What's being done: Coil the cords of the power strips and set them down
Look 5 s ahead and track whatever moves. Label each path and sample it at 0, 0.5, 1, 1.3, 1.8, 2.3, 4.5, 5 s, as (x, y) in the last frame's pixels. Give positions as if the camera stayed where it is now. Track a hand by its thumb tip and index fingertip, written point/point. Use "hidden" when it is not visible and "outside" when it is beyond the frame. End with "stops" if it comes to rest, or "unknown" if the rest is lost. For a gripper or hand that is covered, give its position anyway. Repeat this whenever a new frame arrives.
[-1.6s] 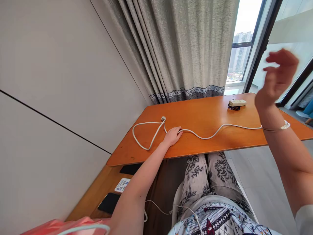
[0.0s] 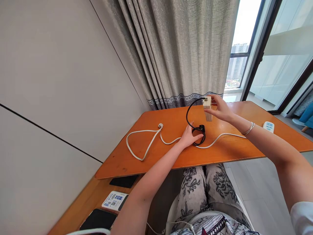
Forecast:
white power strip with white cord: (268, 127) (268, 127) (268, 127) (268, 127) (268, 127) (268, 127) (205, 138) (198, 151)
yellow power strip with black cord: (207, 106) (268, 90) (290, 127) (295, 136) (284, 139) (284, 139) (193, 154) (179, 159)
left hand: (201, 135)/(194, 123) (189, 124)/(186, 121) (136, 99)/(131, 95) (163, 130)/(156, 129) (168, 134)/(169, 134) (188, 148)/(189, 144) (203, 133)/(198, 137) (185, 124)/(185, 132)
right hand: (204, 110)/(205, 98) (257, 94)/(273, 75) (283, 128)/(280, 116) (281, 140)/(270, 134) (272, 140)/(262, 134) (207, 153)/(201, 141) outside (265, 87)/(265, 96)

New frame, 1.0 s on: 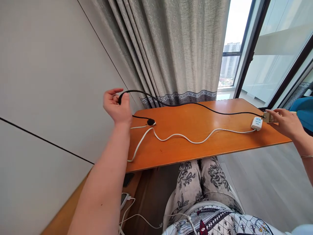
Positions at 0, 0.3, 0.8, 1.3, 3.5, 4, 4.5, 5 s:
white power strip with white cord: (257, 123) (257, 123) (257, 123) (257, 123) (199, 134) (192, 147) (187, 138) (189, 136)
yellow power strip with black cord: (270, 117) (276, 126) (268, 130) (268, 130) (187, 148) (173, 154) (177, 147) (184, 144)
left hand: (128, 95)/(122, 91) (156, 127)/(150, 126) (162, 130)/(163, 130) (182, 144)/(183, 140) (196, 127)/(191, 131) (177, 118)/(178, 126) (169, 114)/(168, 123) (183, 113)/(180, 122)
right hand: (268, 121)/(265, 111) (267, 132)/(257, 128) (259, 133)/(251, 128) (200, 148)/(195, 136) outside (251, 84)/(252, 91) (243, 120)/(240, 121) (227, 146)/(228, 145)

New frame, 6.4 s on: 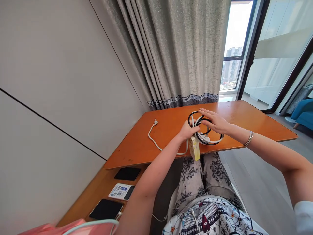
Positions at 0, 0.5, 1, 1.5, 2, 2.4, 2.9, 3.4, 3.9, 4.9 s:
white power strip with white cord: (205, 139) (204, 138) (208, 137) (207, 135) (208, 134) (207, 135) (204, 138) (199, 141) (205, 140) (203, 131)
yellow power strip with black cord: (194, 148) (192, 146) (193, 148) (194, 148) (197, 149) (201, 147) (197, 143) (190, 144) (198, 143) (192, 136)
left hand: (199, 128)/(198, 128) (198, 129)/(196, 128) (199, 124)/(199, 120) (208, 126)/(204, 128) unknown
right hand: (201, 122)/(196, 113) (207, 125)/(200, 120) (205, 122)/(202, 114) (204, 119)/(201, 110) (205, 115)/(201, 111) (205, 115)/(200, 115) (204, 115)/(200, 112) (196, 124)/(196, 114) (199, 110)/(200, 113) (214, 95)/(212, 99)

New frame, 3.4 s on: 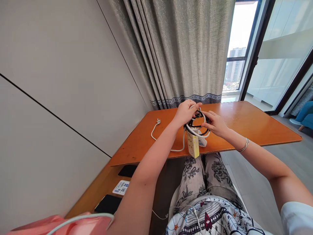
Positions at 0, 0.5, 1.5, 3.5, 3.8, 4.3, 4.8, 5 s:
white power strip with white cord: (202, 140) (208, 140) (205, 131) (155, 137) (155, 140) (150, 137) stops
yellow power strip with black cord: (193, 144) (200, 142) (194, 136) (149, 133) (146, 136) stops
left hand: (203, 104)/(199, 113) (206, 112)/(201, 110) (190, 120)/(198, 111) (148, 127)/(144, 126) (162, 131)/(160, 127) (161, 137)/(163, 134) (171, 134)/(172, 133) (170, 134)/(172, 133)
right hand: (199, 124)/(198, 114) (202, 111)/(202, 114) (216, 96)/(215, 100) (194, 132)/(195, 131) (195, 131)/(195, 131) (195, 131)/(195, 131) (196, 132)/(195, 132) (198, 131)/(197, 132)

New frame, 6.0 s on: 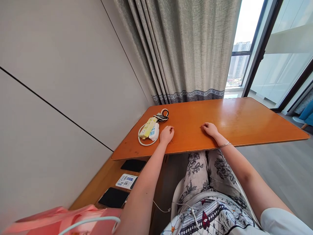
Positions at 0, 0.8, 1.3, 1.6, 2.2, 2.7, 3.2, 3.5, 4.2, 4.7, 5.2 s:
white power strip with white cord: (155, 133) (155, 133) (152, 133) (155, 132) (154, 133) (168, 131) (183, 132) (181, 132) (171, 131) (178, 131) (176, 131)
yellow power strip with black cord: (148, 128) (148, 128) (148, 127) (151, 124) (153, 123) (167, 123) (185, 124) (185, 125) (179, 126) (177, 127) (176, 125)
left hand: (173, 129)/(174, 129) (174, 131)/(176, 131) (163, 128)/(161, 120) (159, 130)/(142, 124) (158, 130)/(148, 125) (170, 129)/(164, 123) (185, 133)/(183, 123) (182, 134)/(182, 123) (191, 130)/(190, 119) (203, 125)/(201, 124) (205, 125)/(201, 123)
right hand: (203, 126)/(201, 128) (203, 126)/(202, 128) (203, 126)/(202, 128) (203, 127)/(202, 128) (203, 127)/(201, 128) (200, 125)/(201, 121) (203, 122)/(204, 111) (203, 120)/(206, 112) (204, 119)/(206, 117) (204, 119)/(206, 120) (204, 119)/(206, 123)

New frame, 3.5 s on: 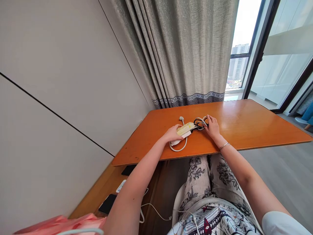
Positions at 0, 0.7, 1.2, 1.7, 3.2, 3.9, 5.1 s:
white power strip with white cord: (181, 137) (172, 136) (178, 136) (177, 136) (174, 132) (176, 131) (179, 130)
yellow power strip with black cord: (185, 129) (179, 131) (178, 131) (176, 130) (176, 124) (179, 123) (182, 122)
left hand: (183, 139)/(182, 127) (191, 135)/(190, 124) (203, 130)/(202, 128) (205, 129)/(202, 127) (196, 120)/(192, 116) (201, 120)/(196, 115) (205, 129)/(200, 119)
right hand: (204, 124)/(206, 115) (204, 123)/(206, 121) (205, 123)/(206, 123) (204, 123)/(207, 127) (211, 119)/(209, 122) (195, 132)/(199, 117) (209, 120)/(212, 114)

